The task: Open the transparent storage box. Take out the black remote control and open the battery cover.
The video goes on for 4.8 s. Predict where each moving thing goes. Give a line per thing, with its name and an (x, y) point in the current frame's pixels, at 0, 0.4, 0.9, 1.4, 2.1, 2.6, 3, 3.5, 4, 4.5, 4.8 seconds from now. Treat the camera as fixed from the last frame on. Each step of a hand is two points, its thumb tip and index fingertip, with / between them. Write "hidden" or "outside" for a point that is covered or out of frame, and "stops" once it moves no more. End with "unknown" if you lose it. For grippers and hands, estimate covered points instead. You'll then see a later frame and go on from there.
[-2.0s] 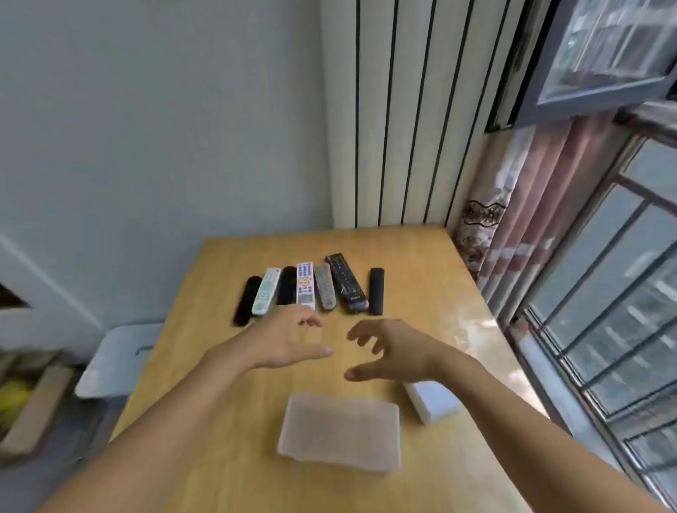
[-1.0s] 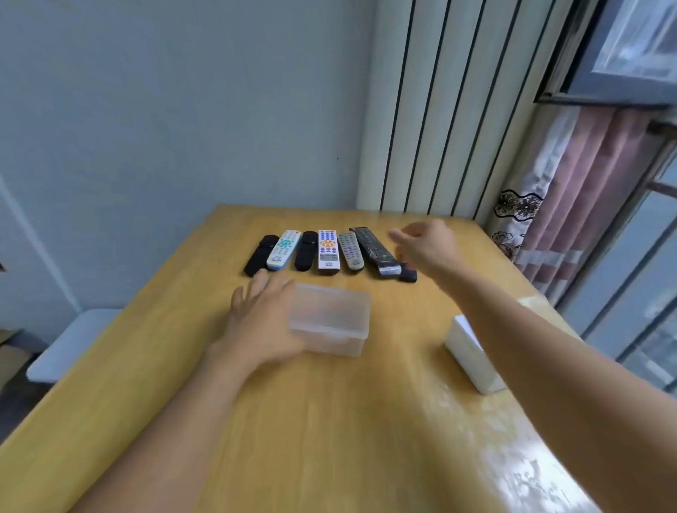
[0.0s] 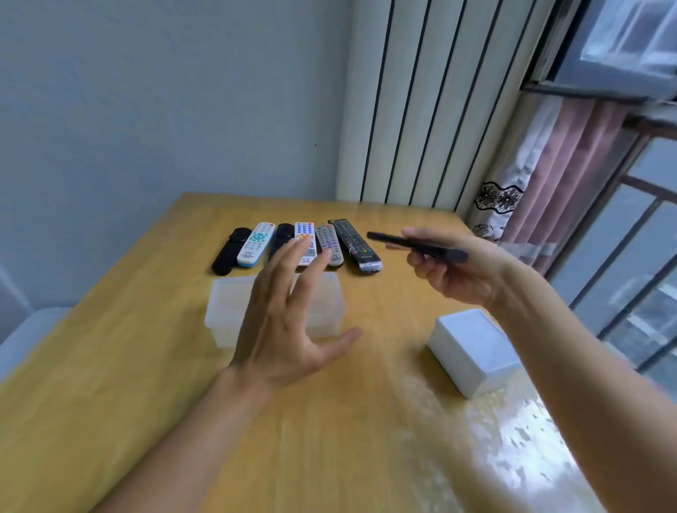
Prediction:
transparent storage box: (264, 307) (264, 307) (264, 307) (264, 307) (264, 307) (264, 307) (270, 311) (276, 308) (276, 299) (252, 307) (252, 307)
slim black remote control: (418, 246) (329, 363) (335, 383) (328, 382) (309, 392) (311, 405) (304, 403) (304, 403) (304, 403) (302, 404) (316, 394)
black battery cover: hidden hidden (365, 356) (364, 348) (379, 390) (374, 430) stops
blue battery: hidden hidden hidden hidden (336, 356) (341, 381) (338, 379) (338, 379) (338, 379) (338, 379) (346, 387)
blue battery: hidden hidden hidden hidden (343, 364) (345, 388) (342, 388) (342, 388) (342, 388) (342, 387) (346, 395)
left hand: (360, 322)/(327, 251) (370, 313)/(374, 327) (353, 359)/(367, 372) (350, 351)/(366, 362) (326, 365)/(320, 393) (333, 385)/(337, 377) (244, 341)/(176, 259) (257, 345)/(218, 263) (234, 353)/(231, 285) (221, 308)/(185, 268) (348, 423)/(331, 380)
right hand: (402, 236)/(388, 244) (359, 323)/(349, 372) (360, 329)/(360, 330) (351, 337)/(357, 325) (369, 373)/(380, 364) (327, 345)/(329, 298) (319, 317)/(314, 314) (305, 274)/(301, 266) (324, 248)/(323, 232) (318, 407)/(336, 369) (331, 409)/(344, 382)

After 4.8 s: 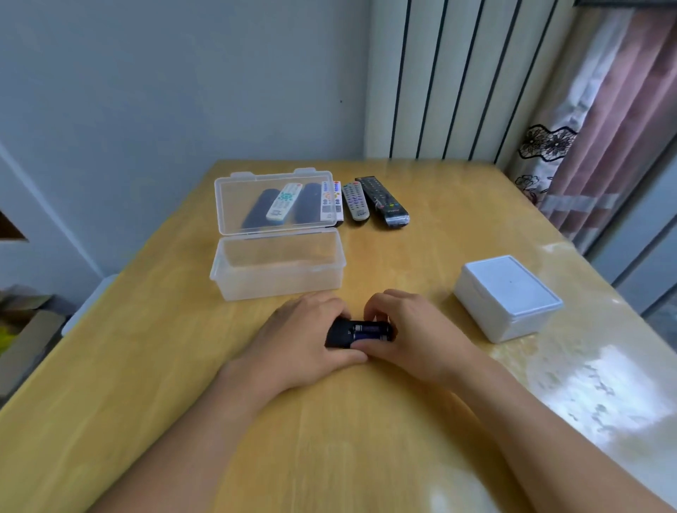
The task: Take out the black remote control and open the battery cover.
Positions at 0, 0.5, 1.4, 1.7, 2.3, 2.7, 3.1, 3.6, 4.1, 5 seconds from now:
slim black remote control: (341, 334) (341, 340) (325, 319) (337, 331) (349, 337) (350, 332) (346, 338) (332, 323) (324, 326) (327, 330)
blue battery: (369, 328) (375, 334) (354, 303) (352, 295) (350, 293) (353, 295) (355, 295) (377, 247) (275, 247) (232, 272)
blue battery: (369, 335) (374, 342) (358, 312) (361, 302) (359, 299) (362, 302) (364, 303) (344, 285) (338, 285) (346, 290)
left hand: (370, 359)/(354, 322) (362, 353)/(355, 332) (355, 338)/(322, 325) (377, 349)/(367, 314) (354, 309)/(370, 312) (356, 309)/(371, 306) (355, 303)/(368, 307) (355, 309)/(345, 304) (333, 291)/(333, 307) (326, 296)/(348, 307)
right hand: (353, 346)/(366, 323) (353, 349)/(359, 330) (367, 324)/(367, 294) (381, 303)/(377, 278) (368, 291)/(361, 281) (372, 282)/(364, 289) (368, 281)/(374, 283) (390, 246)/(385, 242) (278, 237)/(291, 230) (354, 309)/(352, 284)

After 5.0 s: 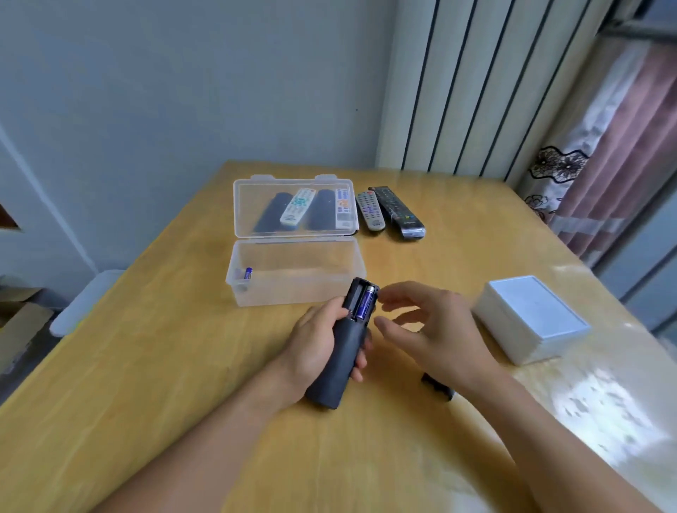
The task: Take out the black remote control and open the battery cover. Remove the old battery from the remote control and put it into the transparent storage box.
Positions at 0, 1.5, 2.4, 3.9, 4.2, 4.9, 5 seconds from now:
transparent storage box: (295, 259) (295, 259) (295, 259) (215, 302) (212, 319) stops
slim black remote control: (344, 344) (356, 347) (350, 349) (329, 346) (337, 339) (405, 313) (408, 314)
blue battery: (365, 303) (372, 312) (369, 318) hidden (174, 363) stops
white storage box: (531, 318) (531, 318) (531, 318) (531, 318) (531, 318) (475, 323) (476, 326)
left hand: (346, 308)/(367, 320) (365, 340)/(372, 334) (371, 320)/(378, 325) (306, 345)/(317, 358) (365, 314)/(367, 308) (455, 335)/(437, 300) (457, 344)/(440, 301)
right hand: (376, 323)/(375, 298) (372, 326)/(370, 304) (378, 322)/(360, 308) (171, 371)/(172, 372) (437, 253)/(451, 236) (463, 325)/(456, 289) (470, 322)/(461, 289)

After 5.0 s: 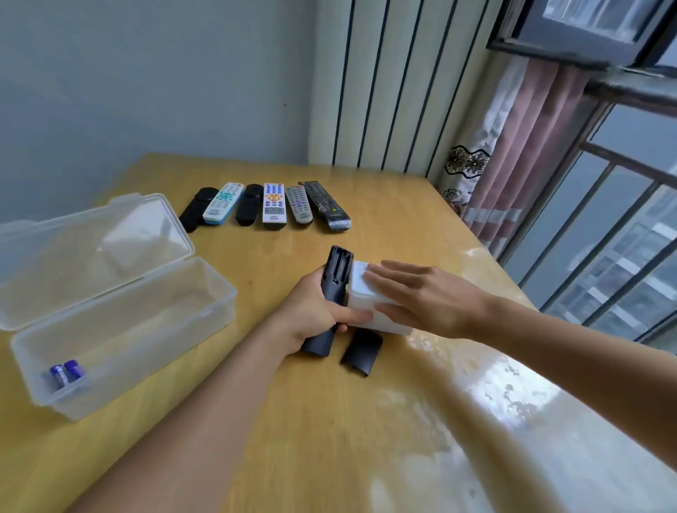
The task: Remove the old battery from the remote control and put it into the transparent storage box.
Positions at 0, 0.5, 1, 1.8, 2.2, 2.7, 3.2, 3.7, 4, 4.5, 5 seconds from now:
slim black remote control: (329, 299) (326, 303) (310, 318) (328, 300) (331, 298) (319, 307) (304, 326) (332, 330) (314, 312) (320, 312) (321, 320)
dark blue and silver battery: hidden hidden hidden (340, 272) (344, 267) (335, 263) (313, 281) (338, 288) (324, 266) stops
dark blue and silver battery: hidden hidden hidden hidden hidden hidden hidden (385, 296) (367, 270) (346, 269) (338, 277)
left hand: (372, 322)/(358, 285) (366, 328)/(352, 282) (316, 291)/(324, 298) (330, 284)/(346, 281) (335, 280)/(347, 283) (327, 274)/(334, 287) (322, 285)/(326, 299) (358, 293)/(352, 300) (319, 274)/(343, 275) (341, 284)/(350, 275) (332, 296)/(350, 284)
right hand: (379, 300)/(374, 271) (413, 248)/(418, 246) (387, 295)/(379, 297) (348, 258)/(345, 252) (350, 253)/(342, 249) (329, 265)/(332, 241) (362, 307)/(350, 292) (395, 298)/(397, 298) (382, 274)/(373, 265) (363, 269)/(359, 253) (353, 274)/(347, 263)

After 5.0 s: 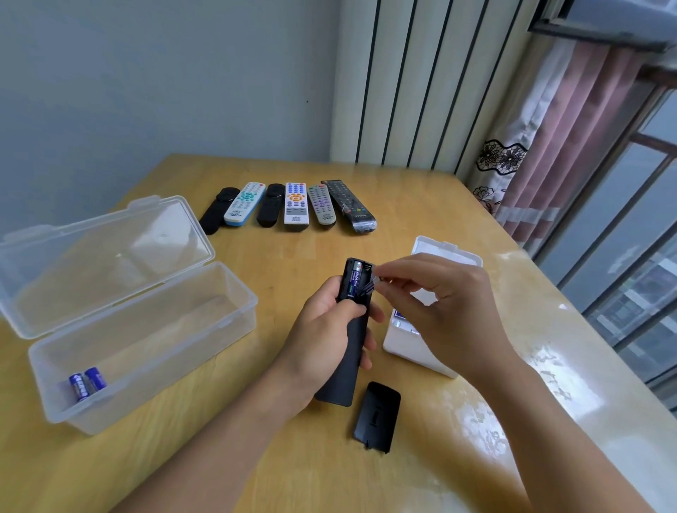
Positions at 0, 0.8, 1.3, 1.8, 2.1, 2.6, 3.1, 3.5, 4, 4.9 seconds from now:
slim black remote control: (347, 332) (344, 333) (345, 334) (356, 332) (331, 330) (323, 333) (340, 358) (340, 363) (346, 374) (347, 372)
black battery cover: (377, 418) (377, 418) (377, 418) (377, 418) (377, 418) (378, 402) (415, 300) (400, 311) (398, 334) (389, 330)
dark blue and silver battery: (354, 277) (350, 278) (354, 280) (371, 287) (350, 278) (342, 288) (375, 310) hidden hidden hidden
dark blue and silver battery: (367, 287) (362, 284) (365, 287) (382, 292) (361, 281) (351, 292) (382, 320) hidden hidden hidden
left hand: (359, 306)/(379, 293) (358, 290)/(374, 296) (358, 290)/(374, 302) (378, 304)/(387, 310) (356, 291)/(368, 296) (336, 294)/(358, 305) (384, 305)/(393, 330) (390, 351)/(395, 339) (391, 350)/(400, 347) (397, 351)/(405, 349)
right hand: (383, 283)/(377, 271) (360, 306)/(358, 267) (361, 303)/(365, 278) (385, 283)/(382, 264) (394, 274)/(395, 278) (367, 419)/(362, 396) (399, 313)/(415, 300) (401, 312)/(398, 267) (404, 335)/(397, 295) (393, 328)/(389, 295)

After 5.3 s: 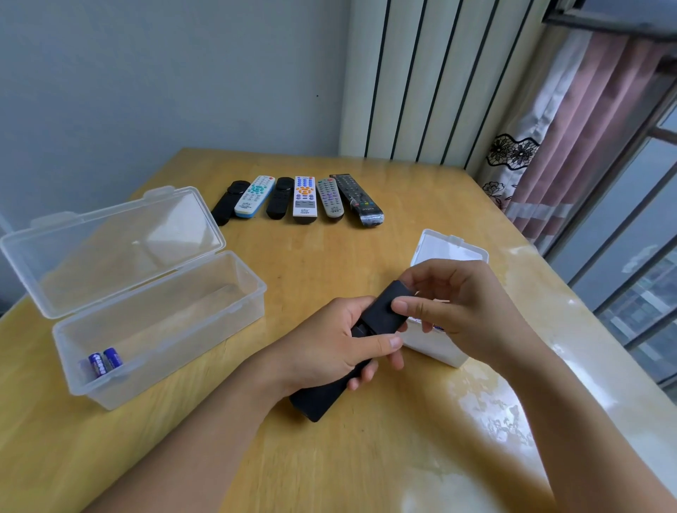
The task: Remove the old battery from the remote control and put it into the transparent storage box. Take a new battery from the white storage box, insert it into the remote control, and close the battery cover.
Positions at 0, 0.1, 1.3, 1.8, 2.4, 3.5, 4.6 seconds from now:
slim black remote control: (351, 352) (351, 352) (368, 306) (410, 200) (402, 209) (384, 196) (384, 196)
black battery cover: (388, 307) (397, 300) (401, 275) hidden hidden hidden hidden
plastic-wrapped black remote control: (357, 199) (357, 199) (357, 199) (357, 199) (357, 199) (360, 217) (329, 349)
left hand: (399, 337)/(403, 330) (401, 331)/(406, 327) (381, 304)/(361, 331) (347, 237)/(318, 192) (351, 256)/(351, 255) (283, 196)/(352, 219) (346, 310)/(355, 319)
right hand: (395, 304)/(398, 297) (408, 297)/(407, 289) (410, 267)/(407, 266) (441, 202)/(416, 223) (400, 210)/(417, 213) (417, 209)/(395, 234) (343, 315)/(360, 290)

